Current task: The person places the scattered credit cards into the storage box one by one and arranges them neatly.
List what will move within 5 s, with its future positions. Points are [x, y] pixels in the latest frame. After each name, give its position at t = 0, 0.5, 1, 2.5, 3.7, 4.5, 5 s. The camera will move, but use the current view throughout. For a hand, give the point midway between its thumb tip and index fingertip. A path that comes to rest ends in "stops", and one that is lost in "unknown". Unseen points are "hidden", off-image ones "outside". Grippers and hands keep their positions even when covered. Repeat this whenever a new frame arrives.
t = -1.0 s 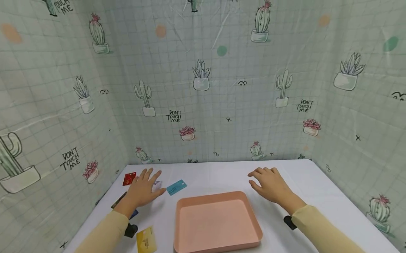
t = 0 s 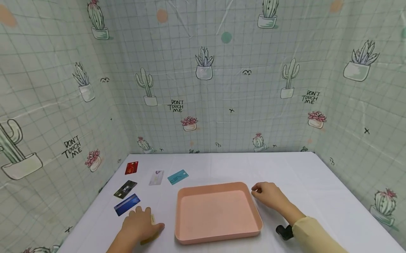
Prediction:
yellow credit card: [151, 229] [153, 228] [156, 228] [163, 208] [191, 198] [211, 205] [216, 211]
left hand: [159, 219] [157, 228] [160, 224] [163, 211] [190, 202] [206, 209] [213, 215]

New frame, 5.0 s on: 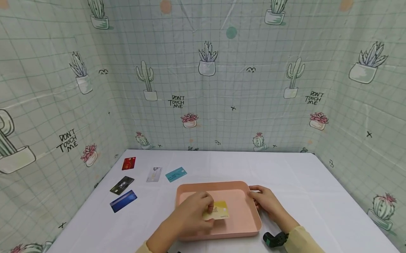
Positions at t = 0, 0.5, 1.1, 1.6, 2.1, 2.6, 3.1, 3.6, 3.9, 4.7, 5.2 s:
yellow credit card: [216, 211] [220, 216] [225, 220] [229, 221] [234, 221] [240, 224] [243, 224] [246, 224] [247, 224] [244, 224] [244, 222]
left hand: [212, 215] [221, 217] [225, 221] [228, 223] [234, 223] [237, 225] [239, 227] [241, 227] [241, 227] [238, 220] [206, 195]

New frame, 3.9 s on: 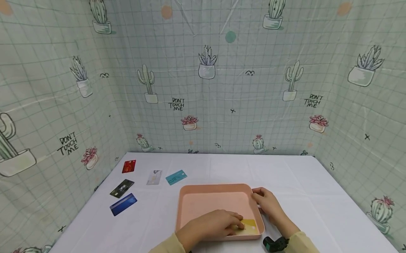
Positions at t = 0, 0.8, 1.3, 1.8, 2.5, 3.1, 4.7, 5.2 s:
dark blue credit card: [123, 204] [123, 204] [123, 204] [123, 204] [123, 204] hidden [132, 200] [142, 191]
left hand: [241, 230] [238, 223] [206, 198] [170, 190] [139, 192] unknown

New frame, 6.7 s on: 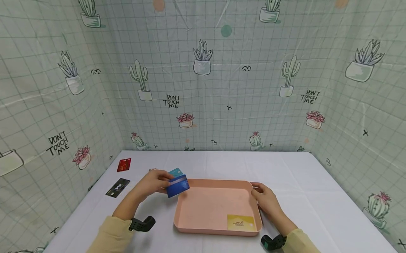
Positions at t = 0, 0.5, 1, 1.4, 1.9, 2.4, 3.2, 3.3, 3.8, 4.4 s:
dark blue credit card: [178, 186] [188, 188] [201, 193] [211, 197] [220, 199] [228, 200] [231, 203] [233, 203] [236, 207] [240, 209]
left hand: [174, 181] [184, 184] [196, 188] [206, 192] [215, 193] [221, 193] [223, 204] [223, 204] [229, 207] [236, 215]

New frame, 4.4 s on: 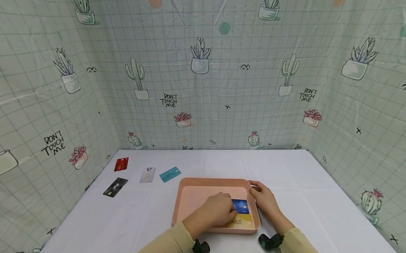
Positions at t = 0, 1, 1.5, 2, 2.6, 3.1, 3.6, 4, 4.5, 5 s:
left hand: [234, 213] [242, 217] [233, 200] [216, 181] [200, 173] [190, 170] [184, 172] [180, 175] [176, 176] [173, 180]

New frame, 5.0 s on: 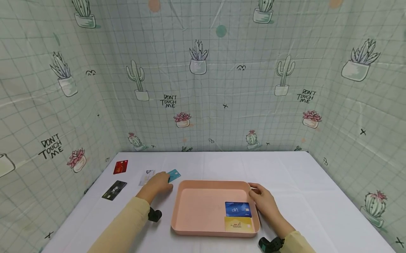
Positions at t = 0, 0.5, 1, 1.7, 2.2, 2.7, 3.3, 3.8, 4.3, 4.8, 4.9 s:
teal credit card: [173, 176] [175, 175] [173, 176] [173, 175] [172, 175] [170, 174] [172, 172] [174, 171] [176, 170] stops
left hand: [172, 180] [171, 179] [169, 180] [173, 179] [174, 178] [171, 179] [172, 178] [174, 178] [177, 177] [179, 175] [180, 174]

